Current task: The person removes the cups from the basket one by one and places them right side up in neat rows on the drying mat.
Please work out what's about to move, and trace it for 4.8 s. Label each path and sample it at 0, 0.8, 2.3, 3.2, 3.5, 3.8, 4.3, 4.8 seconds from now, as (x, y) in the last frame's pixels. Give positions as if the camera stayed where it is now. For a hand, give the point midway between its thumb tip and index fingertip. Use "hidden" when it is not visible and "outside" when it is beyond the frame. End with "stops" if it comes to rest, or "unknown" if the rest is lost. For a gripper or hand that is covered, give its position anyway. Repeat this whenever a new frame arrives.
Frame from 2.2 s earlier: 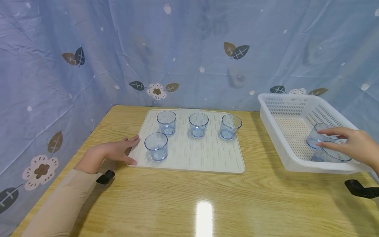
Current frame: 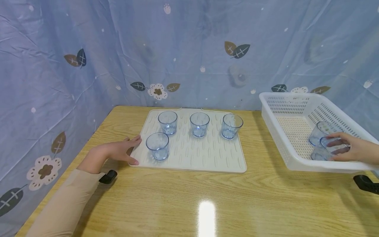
clear blue cup: hidden (319, 142) (310, 126) (272, 125) (260, 126) (254, 126) (241, 127) (226, 134)

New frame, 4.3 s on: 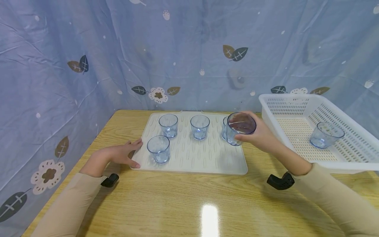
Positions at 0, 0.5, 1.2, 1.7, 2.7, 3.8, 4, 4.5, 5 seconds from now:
clear blue cup: (240, 128) (225, 136) (206, 144) (199, 148) stops
right hand: (233, 127) (220, 135) (200, 143) (194, 146) (195, 148) (221, 136) (228, 130) (252, 104) (289, 81)

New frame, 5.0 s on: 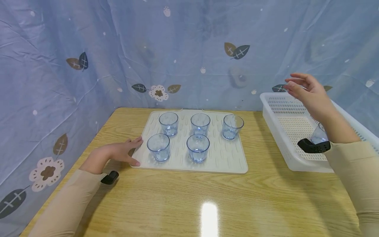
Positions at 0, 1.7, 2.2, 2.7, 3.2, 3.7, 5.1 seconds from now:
clear blue cup: (323, 134) (323, 134) (323, 133) (323, 131) (324, 130) (322, 124) (313, 115)
right hand: (291, 80) (329, 123) unknown

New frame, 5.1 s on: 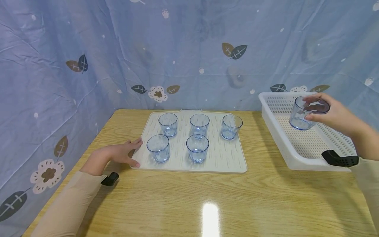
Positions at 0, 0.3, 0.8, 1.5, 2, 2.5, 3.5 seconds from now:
clear blue cup: (309, 113) (300, 112) (283, 114) (260, 120) (241, 132) (232, 142) (230, 149)
right hand: (306, 108) (298, 108) (281, 109) (257, 116) (237, 131) (228, 142) (227, 148)

